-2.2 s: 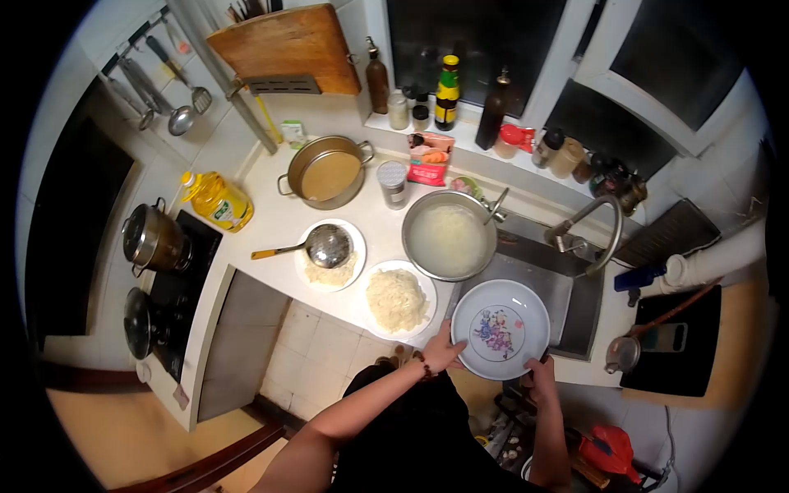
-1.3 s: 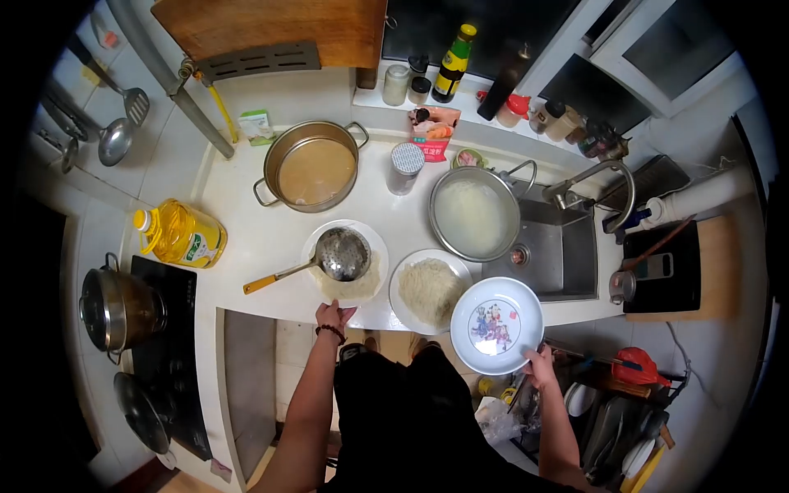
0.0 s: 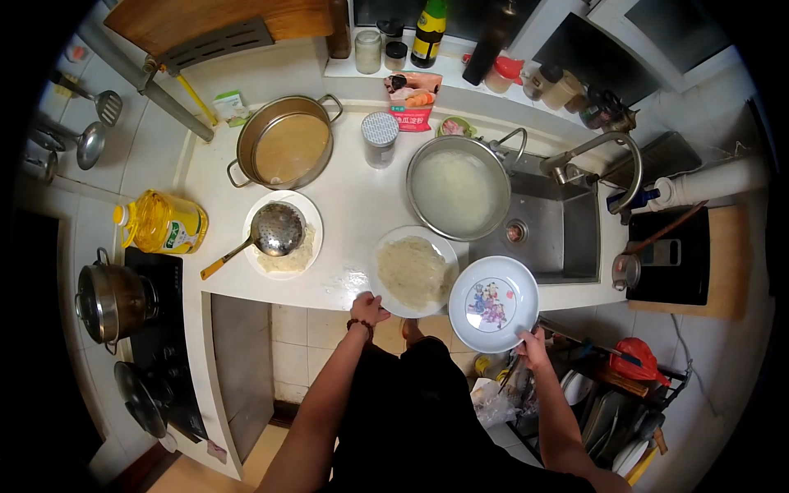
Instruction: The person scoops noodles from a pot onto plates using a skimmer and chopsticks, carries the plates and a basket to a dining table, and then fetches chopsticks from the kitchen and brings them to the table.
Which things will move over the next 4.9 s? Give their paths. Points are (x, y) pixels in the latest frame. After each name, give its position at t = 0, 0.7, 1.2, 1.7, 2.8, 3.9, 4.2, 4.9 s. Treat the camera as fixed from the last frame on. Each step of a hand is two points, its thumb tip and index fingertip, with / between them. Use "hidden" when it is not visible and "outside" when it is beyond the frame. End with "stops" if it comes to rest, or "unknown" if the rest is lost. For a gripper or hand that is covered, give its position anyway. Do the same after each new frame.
plate with cartoon pattern: (493, 304) (473, 301) (452, 293) stops
metal skimmer with yellow handle: (274, 230) (274, 230) (274, 230) (275, 232) (410, 174) (438, 172) (436, 190) (446, 204)
white plate with larger noodle portion: (413, 271) (366, 264) stops
pair of dark chopsticks: (510, 371) (503, 355) (483, 342) (480, 340) (563, 237) (511, 201) (504, 189) (515, 179)
left hand: (379, 296)/(380, 301) (329, 288)/(331, 290) (238, 281)/(227, 272) (227, 263)/(224, 257) (337, 264)/(331, 264) (426, 219)/(419, 209) (432, 223)/(423, 218) (440, 256)/(432, 241)
right hand: (519, 334)/(520, 331) (500, 325)/(501, 318) (480, 319)/(481, 312) (473, 311)/(477, 303) (593, 228)/(577, 241) (518, 185)/(516, 196) (509, 180)/(506, 190) (521, 179)/(521, 181)

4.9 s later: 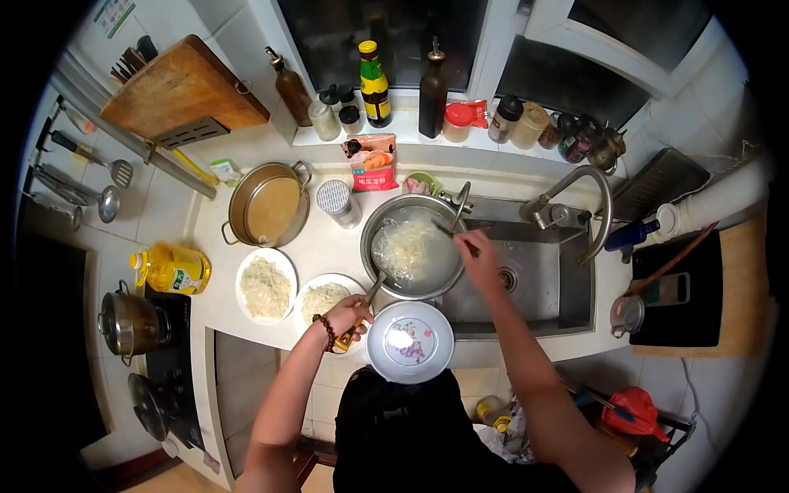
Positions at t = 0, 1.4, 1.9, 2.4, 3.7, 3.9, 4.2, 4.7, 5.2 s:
metal skimmer with yellow handle: (391, 265) (395, 269) (398, 273) (404, 274) (396, 266) (399, 268) (396, 275) (396, 288) (398, 284)
pair of dark chopsticks: (454, 238) (470, 255) (422, 268) (426, 279) (473, 291) (460, 280) (466, 275) (458, 263) (484, 268)
bunch of cooked noodles: (409, 249) (411, 250) (412, 249) (416, 252) (403, 236) (405, 239) (404, 246) (398, 261) (404, 258)
left hand: (368, 317)/(371, 301) (378, 322)/(378, 324) (379, 317)/(379, 318) (378, 331)/(385, 322) (380, 338)/(388, 327) (384, 342)/(392, 330) (382, 346)/(390, 335) (387, 349)/(393, 340) (382, 352)/(385, 337)
right hand: (459, 238)/(462, 240) (480, 250)/(477, 253) (422, 266)/(424, 265) (432, 282)/(431, 280) (500, 296)/(491, 288) (480, 283)/(472, 275) (482, 277)/(472, 272) (473, 260)/(464, 259) (523, 268)/(508, 265)

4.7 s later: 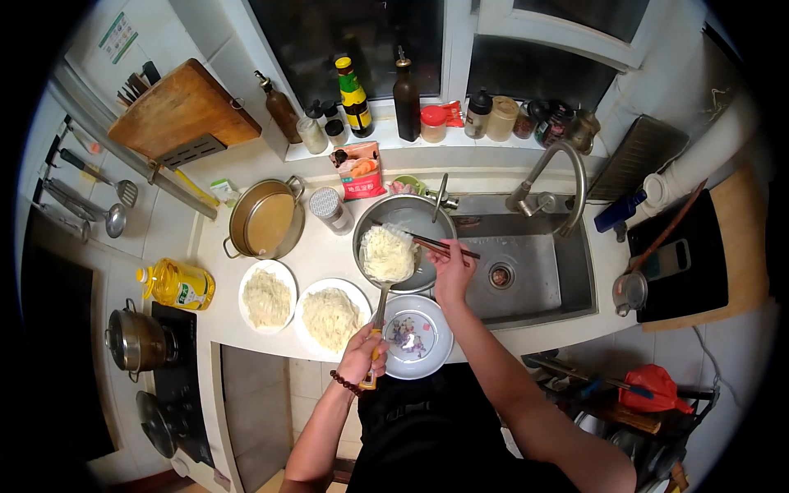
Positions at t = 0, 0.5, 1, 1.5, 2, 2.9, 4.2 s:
metal skimmer with yellow handle: (386, 277) (387, 274) (392, 277) (386, 281) (385, 279) (385, 287) (371, 259)
pair of dark chopsticks: (441, 246) (466, 247) (449, 232) (427, 246) (480, 234) (421, 233) (477, 243)
bunch of cooked noodles: (387, 254) (391, 252) (400, 253) (392, 258) (393, 255) (396, 264) (379, 233)
left hand: (379, 334)/(386, 326) (375, 338)/(378, 325) (368, 347)/(376, 335) (370, 346)/(378, 332) (364, 347)/(371, 331) (356, 355)/(365, 341) (345, 332)/(357, 318)
right hand: (456, 241)/(448, 242) (503, 242)/(489, 242) (467, 225)/(457, 227) (459, 230)/(449, 236) (522, 224)/(507, 226) (451, 217)/(442, 224) (503, 236)/(495, 242)

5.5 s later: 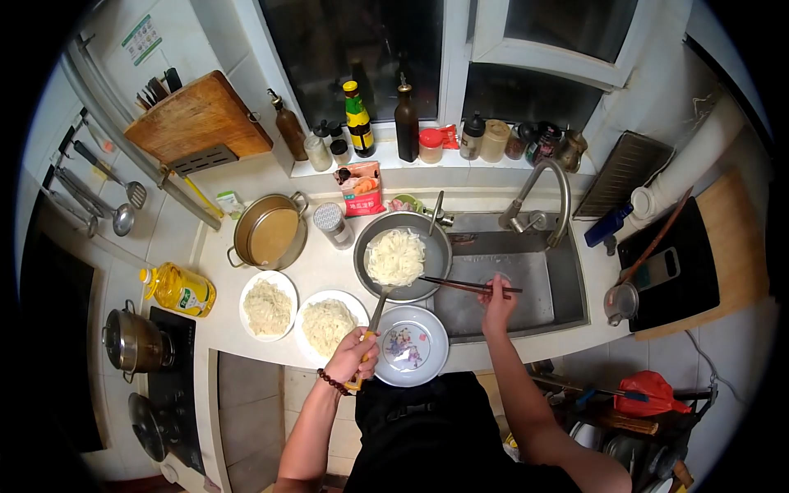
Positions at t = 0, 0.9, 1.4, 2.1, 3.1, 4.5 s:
metal skimmer with yellow handle: (390, 280) (385, 281) (386, 282) (384, 285) (351, 259) (370, 273)
pair of dark chopsticks: (470, 286) (466, 279) (462, 269) (457, 267) (418, 261) (453, 231)
bunch of cooked noodles: (396, 256) (392, 259) (392, 262) (389, 265) (357, 237) (376, 250)
left hand: (375, 338)/(378, 336) (376, 340)/(374, 340) (376, 340)/(373, 340) (376, 339)/(374, 340) (338, 324)/(340, 322) (362, 327)/(362, 328)
right hand: (499, 277)/(491, 285) (489, 275)/(482, 279) (482, 267)/(475, 269) (480, 257)/(471, 263) (427, 248)/(422, 255) (479, 212)/(470, 219)

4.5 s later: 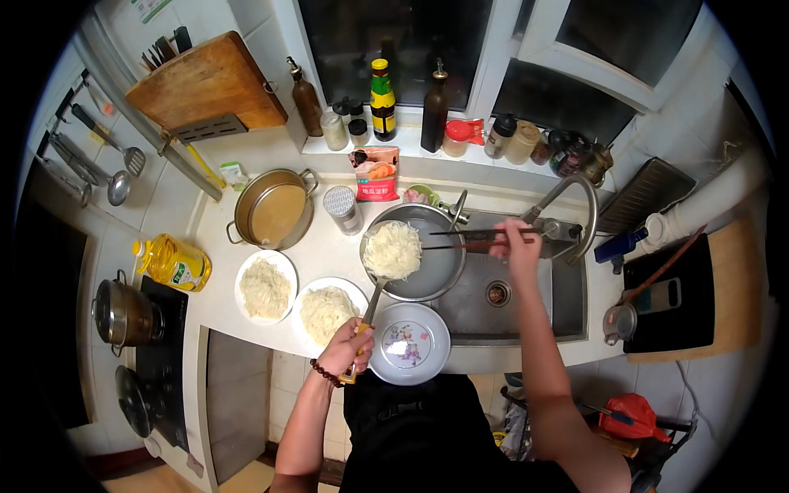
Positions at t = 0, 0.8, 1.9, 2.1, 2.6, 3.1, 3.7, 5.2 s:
metal skimmer with yellow handle: (385, 272) (372, 257) (363, 262) (362, 263) (369, 266) (380, 330) (377, 367) (378, 325)
pair of dark chopsticks: (478, 238) (422, 255) (421, 257) (421, 259) (457, 264) (490, 310) (442, 378) (453, 342)
bunch of cooked noodles: (393, 249) (380, 234) (371, 239) (370, 240) (377, 243) (398, 303) (400, 341) (408, 343)
left hand: (372, 330)/(371, 330) (357, 325)/(359, 322) (349, 328)/(352, 327) (348, 329)/(350, 327) (353, 335)/(355, 332) (345, 400)/(343, 397) (348, 413)/(346, 408) (335, 407)/(331, 400)
right hand: (508, 222)/(497, 228) (425, 244)/(422, 251) (426, 247)/(421, 253) (432, 242)/(428, 249) (477, 250)/(467, 255) (527, 305)/(513, 309) (462, 377)/(453, 377) (473, 332)/(466, 338)

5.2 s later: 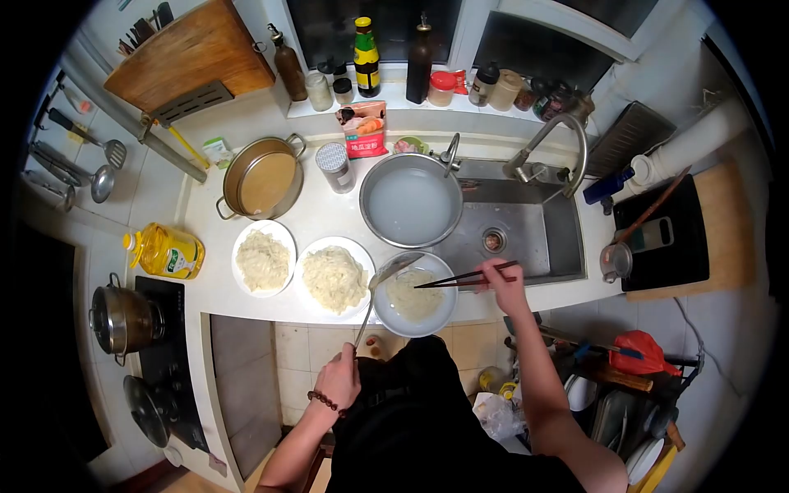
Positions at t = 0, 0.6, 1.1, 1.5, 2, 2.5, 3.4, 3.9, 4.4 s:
metal skimmer with yellow handle: (388, 270) (396, 197) (394, 176) (394, 183) (401, 209) (410, 206) (393, 185) (416, 199) (414, 208)
pair of dark chopsticks: (466, 277) (495, 205) (458, 190) (434, 211) (463, 188) (471, 193) (456, 202) (464, 186) (489, 203)
left hand: (355, 364)/(350, 358) (358, 298)/(353, 287) (368, 247)/(366, 236) (358, 256)/(356, 247) (351, 274)/(353, 261) (356, 248)/(359, 247) (358, 238)/(357, 236) (378, 250)/(377, 248) (368, 278)/(372, 275)
right hand: (485, 264)/(478, 272) (515, 194)/(505, 199) (462, 177)/(463, 180) (438, 200)/(436, 206) (478, 178)/(470, 183) (484, 183)/(478, 190) (460, 190)/(461, 195) (476, 178)/(470, 182) (507, 196)/(498, 200)

